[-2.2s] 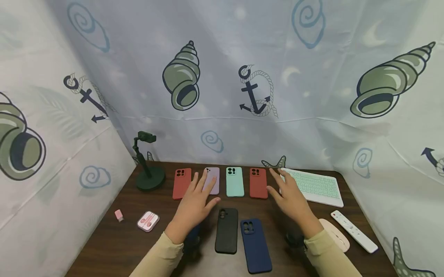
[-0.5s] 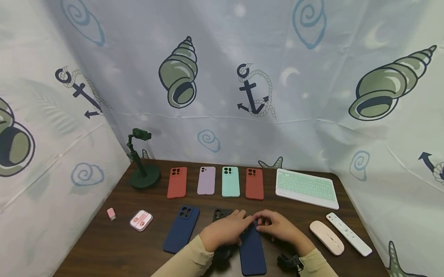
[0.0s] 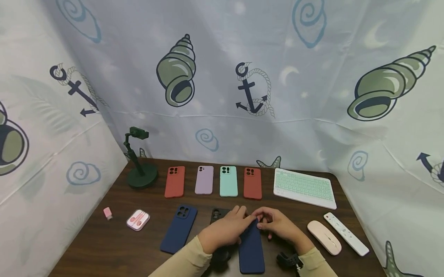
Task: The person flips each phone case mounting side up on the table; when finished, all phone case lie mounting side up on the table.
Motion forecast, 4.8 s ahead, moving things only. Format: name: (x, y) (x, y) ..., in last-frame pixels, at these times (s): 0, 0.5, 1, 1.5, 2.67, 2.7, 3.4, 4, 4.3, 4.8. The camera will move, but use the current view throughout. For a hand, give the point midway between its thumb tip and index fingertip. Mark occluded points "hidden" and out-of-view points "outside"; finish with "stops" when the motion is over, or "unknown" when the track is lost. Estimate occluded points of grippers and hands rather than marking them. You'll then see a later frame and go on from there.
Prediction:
navy blue phone case: (251, 246) (251, 241) (252, 239) (253, 241) (258, 234) (258, 234) (256, 238) stops
black phone case: (219, 216) (219, 216) (219, 216) (219, 216) (219, 216) (219, 216) (219, 216) (219, 216) (217, 230) (218, 230)
left hand: (243, 228) (256, 224) (255, 222) (250, 224) (245, 230) (245, 230) (220, 204) (209, 213) (212, 216) (212, 216)
right hand: (249, 219) (251, 213) (250, 212) (251, 217) (257, 210) (257, 210) (233, 210) (227, 210) stops

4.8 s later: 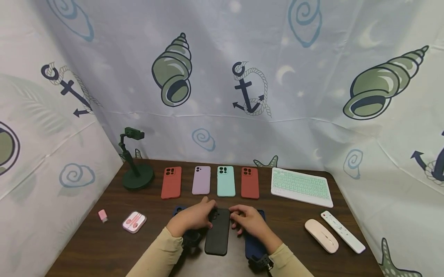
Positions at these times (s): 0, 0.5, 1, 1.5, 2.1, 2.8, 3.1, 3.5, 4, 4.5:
black phone case: (218, 232) (220, 229) (220, 227) (223, 226) (224, 223) (222, 222) stops
left hand: (210, 217) (213, 214) (222, 210) (224, 208) (221, 205) (216, 204) (212, 206) (208, 209) (207, 210) (197, 199)

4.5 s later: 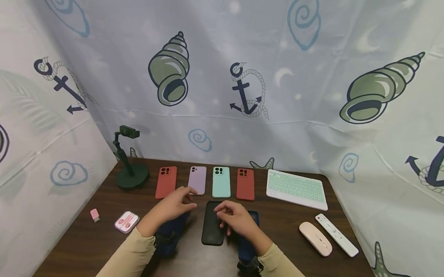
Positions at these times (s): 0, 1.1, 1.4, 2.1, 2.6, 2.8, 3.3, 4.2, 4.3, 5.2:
navy blue phone case: (174, 229) (173, 232) (173, 231) (177, 230) (177, 230) (178, 228) stops
left hand: (192, 200) (173, 211) (172, 210) (184, 212) (185, 210) (184, 205) (183, 199) (176, 202) (175, 202) (171, 206)
right hand: (210, 212) (184, 213) (183, 211) (186, 209) (186, 209) (186, 209) (184, 214) stops

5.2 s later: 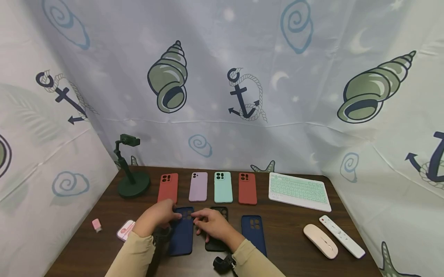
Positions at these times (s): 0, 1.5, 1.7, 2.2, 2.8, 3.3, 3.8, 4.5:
left hand: (173, 213) (170, 181) (166, 181) (163, 185) (168, 185) (172, 186) (172, 187) (164, 181)
right hand: (187, 219) (176, 185) (179, 188) (176, 194) stops

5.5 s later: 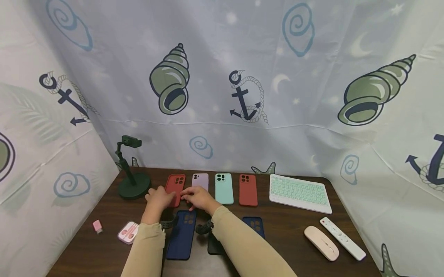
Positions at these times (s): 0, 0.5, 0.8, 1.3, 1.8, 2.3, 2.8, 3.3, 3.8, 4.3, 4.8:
left hand: (163, 192) (164, 184) (181, 180) (193, 186) (196, 192) (196, 193) (198, 193) (199, 192) (198, 188) (194, 185) (190, 186)
right hand: (176, 195) (179, 186) (190, 182) (204, 186) (206, 190) stops

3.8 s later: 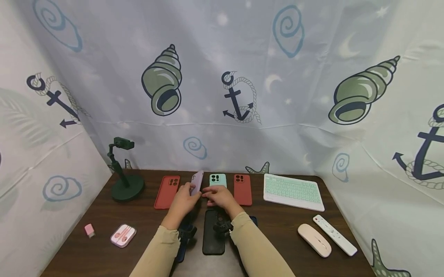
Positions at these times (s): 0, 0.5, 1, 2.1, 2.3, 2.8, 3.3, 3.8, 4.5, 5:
left hand: (192, 189) (189, 186) (184, 187) (183, 196) (185, 193) (203, 190) (209, 193) (211, 199) stops
right hand: (199, 192) (198, 192) (198, 193) (198, 192) (200, 190) (215, 187) (224, 188) (222, 192) (221, 193) (220, 188)

